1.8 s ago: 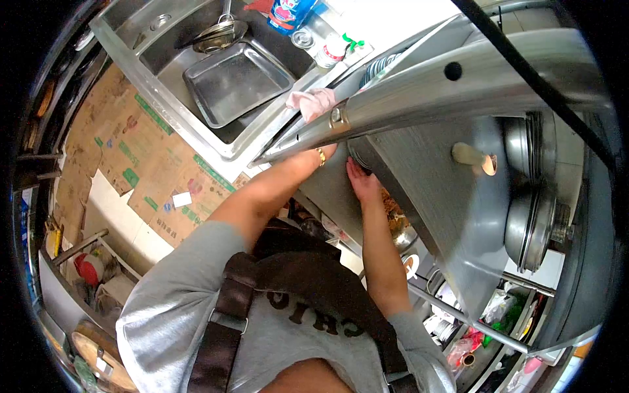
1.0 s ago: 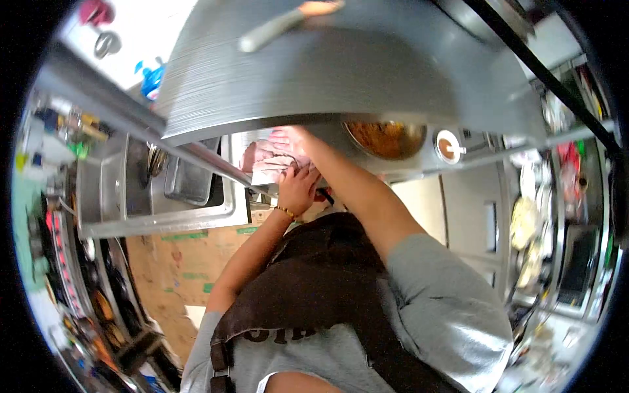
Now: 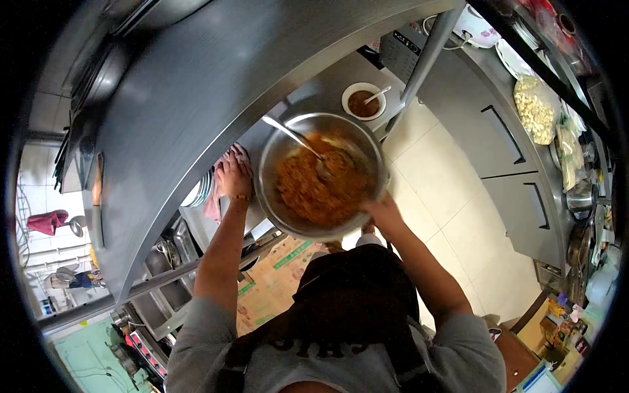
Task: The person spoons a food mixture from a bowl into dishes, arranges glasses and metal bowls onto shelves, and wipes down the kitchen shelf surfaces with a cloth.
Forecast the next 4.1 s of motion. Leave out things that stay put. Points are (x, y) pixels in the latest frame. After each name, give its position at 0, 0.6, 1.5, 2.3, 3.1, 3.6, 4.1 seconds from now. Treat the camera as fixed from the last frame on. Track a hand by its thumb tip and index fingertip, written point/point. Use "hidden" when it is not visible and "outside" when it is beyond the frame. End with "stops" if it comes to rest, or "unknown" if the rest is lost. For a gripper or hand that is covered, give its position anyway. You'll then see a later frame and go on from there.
pink cloth: (226, 177) (254, 150) (305, 109) hidden (233, 215) (223, 228) hidden
large steel bowl of orange food mixture with ladle: (321, 176) (437, 193) (436, 191) (431, 192) (309, 136) (274, 130) (308, 124)
left hand: (243, 164)/(233, 152) (290, 85)/(282, 78) (309, 103)/(316, 87) (264, 98)/(252, 98) (247, 229)/(239, 216) (235, 228)/(223, 219) (246, 163)/(238, 159)
right hand: (362, 203)/(368, 184) (458, 248)/(463, 231) (458, 246)/(463, 227) (458, 244)/(463, 225) (359, 157)/(357, 149) (297, 139)/(301, 131) (307, 118)/(314, 111)

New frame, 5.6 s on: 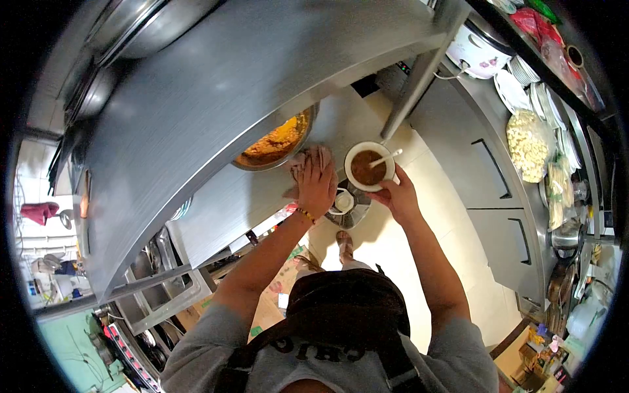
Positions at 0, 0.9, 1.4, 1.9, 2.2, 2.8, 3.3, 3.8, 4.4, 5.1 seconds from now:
pink cloth: (310, 167) (341, 104) (334, 159) (238, 227) (219, 283) (251, 281) (213, 179) (206, 228) (313, 278) (295, 243)
small white bowl of brown sauce with spoon: (370, 166) (407, 218) (393, 199) (355, 144) (341, 114) stops
left hand: (335, 179)/(333, 161) (376, 120)/(381, 106) (348, 189)/(362, 175) (253, 247)/(261, 238) (225, 292)/(221, 280) (246, 288)/(233, 271) (267, 335)/(261, 327) (299, 347)/(298, 343) (260, 244)/(256, 248) (257, 246)/(261, 247)
right hand: (384, 181)/(388, 162) (417, 237)/(423, 217) (407, 219)/(412, 195) (369, 157)/(368, 140) (349, 124)/(352, 112) (250, 271)/(248, 261) (200, 183)/(208, 162) (210, 234)/(202, 224) (308, 274)/(310, 266) (289, 238)/(290, 231)

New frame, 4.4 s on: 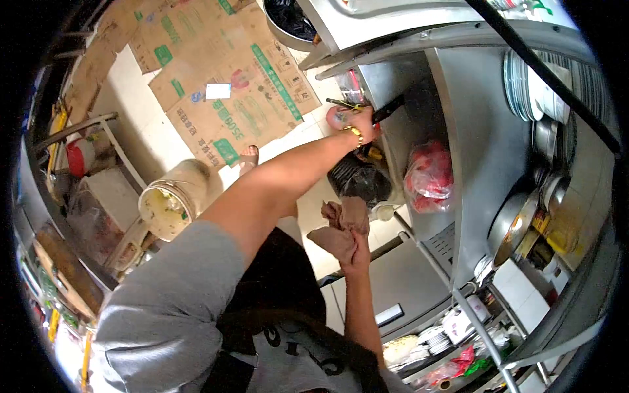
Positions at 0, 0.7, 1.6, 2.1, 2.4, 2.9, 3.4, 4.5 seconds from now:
pink cloth: (341, 228) (390, 203) (424, 132) (395, 91) (415, 130) hidden hidden hidden
cleaver with black handle: (403, 102) (395, 112) (266, 116) (280, 136) (294, 131) (298, 84) (300, 58) (267, 70)
left hand: (380, 132)/(368, 116) (384, 133)/(380, 137) (217, 199)/(209, 192) (201, 199)/(199, 192) (188, 194)/(195, 178) (174, 133)/(182, 114) (169, 112)/(180, 91) (171, 122)/(179, 106)
right hand: (354, 230)/(352, 217) (406, 209)/(404, 197) (443, 126)/(441, 128) (388, 98)/(398, 87) (421, 118)/(429, 116) (378, 71)/(394, 68) (408, 89)/(418, 86) (426, 112)/(435, 111)

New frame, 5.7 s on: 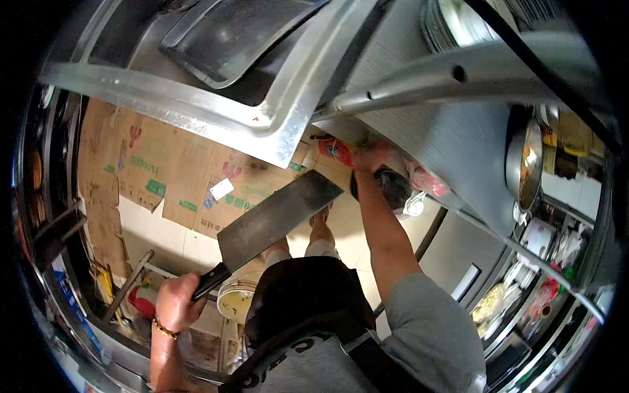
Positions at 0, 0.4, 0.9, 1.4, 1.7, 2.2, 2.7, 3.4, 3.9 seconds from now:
pink cloth: (369, 150) (361, 150) (381, 197) (400, 233) (406, 251) (400, 265) (401, 270) (420, 270) (369, 311)
cleaver with black handle: (269, 226) (316, 198) (357, 162) (346, 134) (340, 131) (342, 141) hidden hidden hidden
left hand: (203, 295)/(198, 283) (246, 258)/(242, 247) (310, 198)/(316, 183) (335, 158)/(339, 145) (328, 148)/(329, 137) (331, 159)/(324, 147) (354, 129)/(352, 113) (329, 214)/(328, 201) (150, 257)/(151, 252)
right hand: (357, 144)/(371, 138) (357, 163)/(367, 143) (380, 196)/(386, 188) (420, 239)/(408, 223) (428, 254)/(418, 236) (419, 268)/(409, 253) (416, 277)/(409, 261) (444, 276)/(430, 256) (482, 270)/(333, 189)

